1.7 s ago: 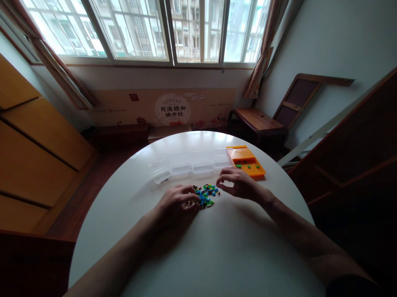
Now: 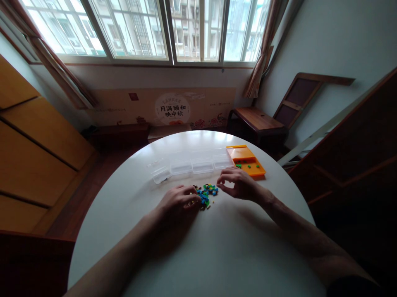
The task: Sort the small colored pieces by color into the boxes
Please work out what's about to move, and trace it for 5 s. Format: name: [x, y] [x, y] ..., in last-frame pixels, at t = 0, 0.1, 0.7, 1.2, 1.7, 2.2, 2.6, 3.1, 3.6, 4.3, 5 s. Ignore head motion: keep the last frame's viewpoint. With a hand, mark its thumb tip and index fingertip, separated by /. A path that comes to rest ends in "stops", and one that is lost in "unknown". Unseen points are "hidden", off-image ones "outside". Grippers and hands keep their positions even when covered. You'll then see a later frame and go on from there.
small green piece: [217, 184] [226, 172] hidden hidden hidden hidden hidden hidden hidden hidden hidden
small green piece: hidden hidden hidden hidden hidden [208, 199] [208, 199] [209, 197] [234, 162] hidden hidden
left hand: [198, 202]/[200, 204] [198, 202]/[200, 204] [198, 203]/[201, 203] [200, 200]/[201, 202] [200, 195]/[199, 197] [197, 194]/[197, 194] [198, 193]/[198, 193] [200, 195]/[200, 193] [197, 195]/[192, 196] [203, 197]/[198, 197] [203, 199]/[200, 198]
right hand: [219, 185]/[220, 187] [227, 172]/[229, 175] [231, 168]/[234, 172] [213, 205]/[209, 203] [213, 203]/[209, 204] [212, 204]/[208, 204] [211, 205]/[209, 205] [211, 201]/[208, 201] [237, 164]/[235, 165] [209, 200]/[207, 194] [211, 192]/[210, 193]

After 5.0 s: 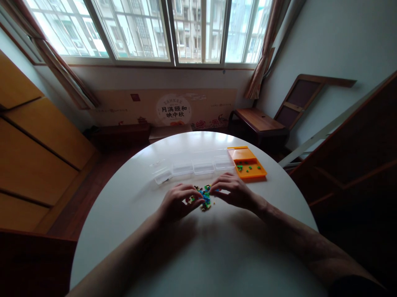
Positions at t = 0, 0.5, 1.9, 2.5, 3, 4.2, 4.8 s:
small green piece: [210, 192] [240, 166] hidden hidden hidden hidden hidden
small green piece: hidden hidden [209, 192] [224, 174] [240, 164] hidden hidden
small green piece: hidden hidden hidden hidden hidden [215, 189] [220, 178]
left hand: [204, 200]/[201, 199] [187, 195]/[188, 196] [194, 195]/[195, 197] stops
right hand: [211, 194]/[211, 194] [242, 165]/[242, 166] [211, 194]/[209, 193] [226, 174]/[227, 175] [242, 164]/[241, 165] [217, 191]/[214, 192] [221, 180]/[222, 180]

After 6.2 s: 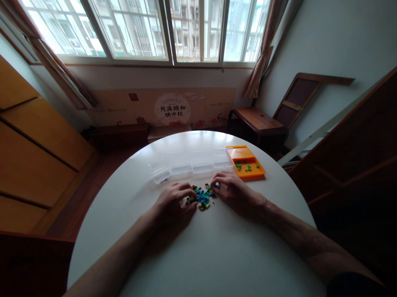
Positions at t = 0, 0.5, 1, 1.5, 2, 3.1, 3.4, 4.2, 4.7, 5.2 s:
small green piece: [212, 187] [213, 187] [214, 188] [232, 164] hidden hidden hidden hidden hidden hidden
small green piece: hidden hidden hidden hidden hidden [210, 189] [212, 181] [236, 162] hidden hidden
small green piece: hidden hidden hidden hidden hidden hidden [192, 189] [190, 190] [198, 193] [203, 194]
left hand: [196, 202]/[195, 200] [189, 199]/[193, 199] [189, 200]/[193, 200] [189, 200]/[190, 201] [191, 200]/[192, 199] [193, 196]/[194, 196] [191, 191]/[192, 193] [188, 191]/[189, 192] [200, 195]/[197, 195] [203, 196]/[201, 197]
right hand: [213, 188]/[212, 189] [215, 189]/[213, 189] [214, 189]/[214, 190] [235, 166]/[233, 167] [228, 173]/[226, 175] [212, 190]/[210, 190] [215, 184]/[214, 186] [238, 164]/[236, 163] [205, 200]/[204, 197] [205, 198]/[205, 196]

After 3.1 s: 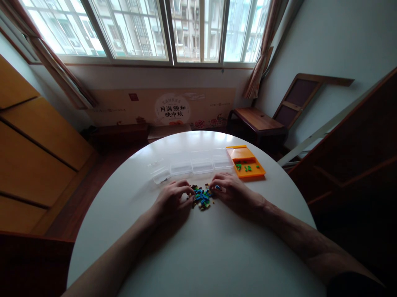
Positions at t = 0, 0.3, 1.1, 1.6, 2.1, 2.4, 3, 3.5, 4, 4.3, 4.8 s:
small green piece: [210, 189] [212, 182] [236, 163] hidden hidden hidden hidden hidden hidden hidden hidden
small green piece: hidden [192, 190] [190, 190] [198, 193] [203, 195] [221, 174] [243, 163] hidden hidden hidden hidden
left hand: [193, 197]/[194, 197] [191, 192]/[192, 194] [188, 191]/[189, 192] [200, 196]/[197, 195] [203, 197]/[201, 198] [186, 191]/[188, 191] [190, 193]/[190, 194] [202, 209]/[199, 204] [201, 205]/[198, 204] [199, 203]/[198, 203] [198, 201]/[198, 202]
right hand: [212, 190]/[210, 191] [215, 185]/[214, 186] [238, 165]/[236, 164] [205, 201]/[205, 197] [205, 198]/[205, 197] [223, 175]/[222, 177] [244, 163]/[245, 165] [209, 206]/[209, 203] [207, 205]/[205, 203] [207, 201]/[205, 201] [208, 198]/[206, 199]

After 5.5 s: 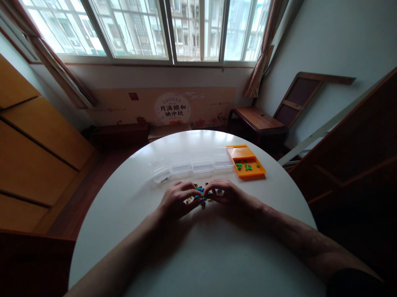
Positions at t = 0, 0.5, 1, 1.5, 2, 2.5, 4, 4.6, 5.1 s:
small green piece: [203, 195] [203, 195] [205, 194] [215, 178] [240, 164] hidden hidden hidden hidden
small green piece: hidden hidden hidden hidden hidden hidden hidden [206, 197] [211, 187]
left hand: [202, 199]/[202, 196] [202, 196]/[202, 195] [200, 196]/[200, 196] [196, 196]/[195, 196] [193, 195]/[193, 195] [198, 195]/[196, 196] [192, 194]/[194, 194] [197, 200]/[199, 201] [195, 199]/[198, 201]
right hand: [206, 199]/[204, 197] [207, 200]/[203, 197] [207, 199]/[205, 197] [217, 182]/[215, 181] [241, 165]/[239, 165] [212, 191]/[210, 189] [223, 179]/[222, 180] [207, 201]/[206, 199] [213, 189]/[212, 191]

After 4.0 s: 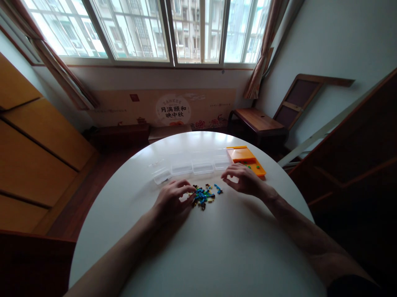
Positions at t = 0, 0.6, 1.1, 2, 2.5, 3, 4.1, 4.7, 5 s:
small green piece: hidden [208, 197] [213, 187] [238, 165] hidden hidden hidden hidden hidden
left hand: [194, 194]/[196, 194] [199, 200]/[201, 201] [197, 199]/[200, 201] [196, 201]/[200, 201] [195, 200]/[199, 200] [197, 195]/[199, 194] [203, 197]/[203, 197] [202, 197]/[203, 197] [199, 194]/[202, 193]
right hand: [225, 179]/[224, 181] [210, 201]/[208, 199] [215, 189]/[214, 191] [240, 165]/[240, 167] [234, 168]/[234, 170] [217, 188]/[217, 187] [209, 198]/[206, 199] [209, 196]/[206, 194] [210, 194]/[207, 192]

